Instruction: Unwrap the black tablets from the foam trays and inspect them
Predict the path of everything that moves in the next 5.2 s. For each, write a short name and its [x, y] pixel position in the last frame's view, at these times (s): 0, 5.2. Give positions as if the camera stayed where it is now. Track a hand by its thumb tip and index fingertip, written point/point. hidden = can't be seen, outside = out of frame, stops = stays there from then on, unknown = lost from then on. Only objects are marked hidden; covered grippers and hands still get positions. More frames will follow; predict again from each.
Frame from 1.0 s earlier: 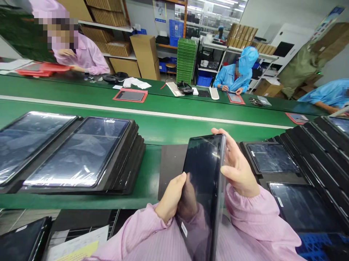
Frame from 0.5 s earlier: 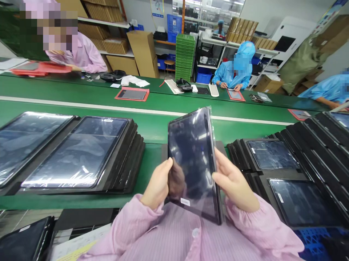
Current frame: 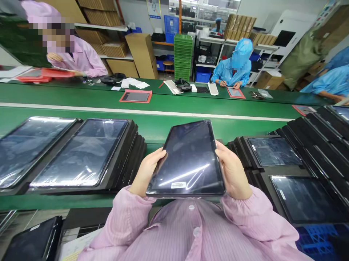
right hand: [211, 149]/[204, 138] outside

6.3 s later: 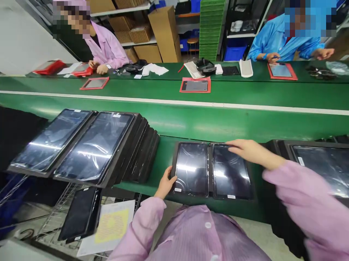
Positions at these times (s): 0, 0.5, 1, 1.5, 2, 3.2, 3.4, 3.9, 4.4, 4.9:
black tablet in clear film: [231, 173] [231, 173] [231, 173] [231, 173] [231, 173] [231, 173] [231, 173] [231, 168] [222, 175] [191, 173]
left hand: [175, 176]/[173, 166] [176, 173]/[170, 162] [177, 172]/[177, 171] [180, 156]/[172, 145] [185, 161]/[181, 149] [209, 167]/[216, 152] [206, 166]/[216, 158] [208, 184]/[221, 186] [189, 175]/[197, 167] [179, 179]/[178, 168]
right hand: [232, 151]/[227, 146] [201, 148]/[200, 150] [210, 188]/[202, 187] [199, 157]/[199, 160] [228, 156]/[221, 155] [243, 190]/[228, 184] [235, 171]/[236, 174] [242, 159]/[246, 165] [231, 166]/[233, 163] [197, 162]/[203, 162]

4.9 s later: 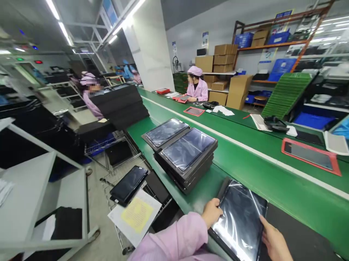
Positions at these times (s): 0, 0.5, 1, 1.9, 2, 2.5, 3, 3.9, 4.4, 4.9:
black tablet in clear film: [246, 218] [262, 224] [262, 233] [247, 232] [248, 212] [253, 241] [254, 239] [254, 234] stops
black tablet in clear film: [240, 220] [259, 235] [263, 238] [247, 238] [246, 219] [260, 244] [262, 242] [261, 235] stops
left hand: [221, 216]/[222, 203] [243, 217]/[237, 205] [243, 234]/[243, 219] [236, 212]/[229, 211] [235, 197]/[231, 205] [257, 200]/[258, 192] [260, 201]/[262, 194] [262, 205]/[262, 194] [264, 211]/[264, 194] [252, 230]/[253, 208]
right hand: [252, 212]/[257, 219] [265, 240]/[268, 236] [282, 260]/[283, 248] [265, 248]/[261, 242] [260, 245]/[259, 237] [263, 217]/[258, 213] [264, 203]/[264, 196] [262, 208]/[264, 197] [261, 212]/[264, 195] [258, 229]/[267, 208]

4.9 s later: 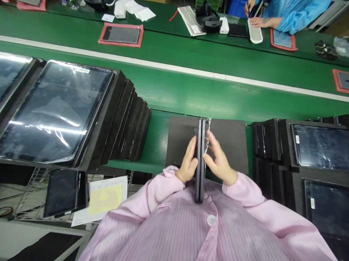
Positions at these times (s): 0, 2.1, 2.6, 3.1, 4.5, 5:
black tablet in clear film: [198, 161] [297, 257] hidden outside hidden hidden
black tablet in clear film: [203, 161] outside hidden outside hidden hidden
left hand: [196, 158]/[196, 138] [261, 210]/[275, 164] unknown

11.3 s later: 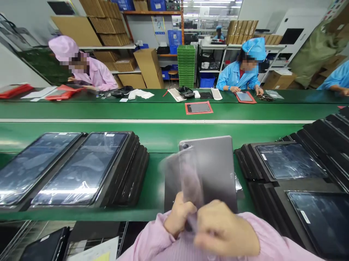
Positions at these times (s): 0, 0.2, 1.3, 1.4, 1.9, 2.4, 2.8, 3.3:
black tablet in clear film: [209, 181] [197, 177] [184, 180] [184, 179] [184, 180] [220, 145] [301, 153] [292, 154]
black tablet in clear film: [222, 173] [223, 172] [217, 172] [217, 173] [218, 174] [270, 181] outside [333, 211]
black foam tray: [172, 185] [172, 185] [172, 185] [172, 185] [210, 170] outside outside [344, 161]
left hand: [193, 206]/[193, 198] [192, 197]/[192, 190] [173, 175]/[170, 171] [173, 176]/[170, 172] unknown
right hand: [199, 225]/[213, 238] [223, 181]/[227, 176] [222, 170]/[232, 170] [223, 171]/[232, 172] [225, 169]/[229, 168] [295, 193]/[296, 188] outside outside/[341, 233]

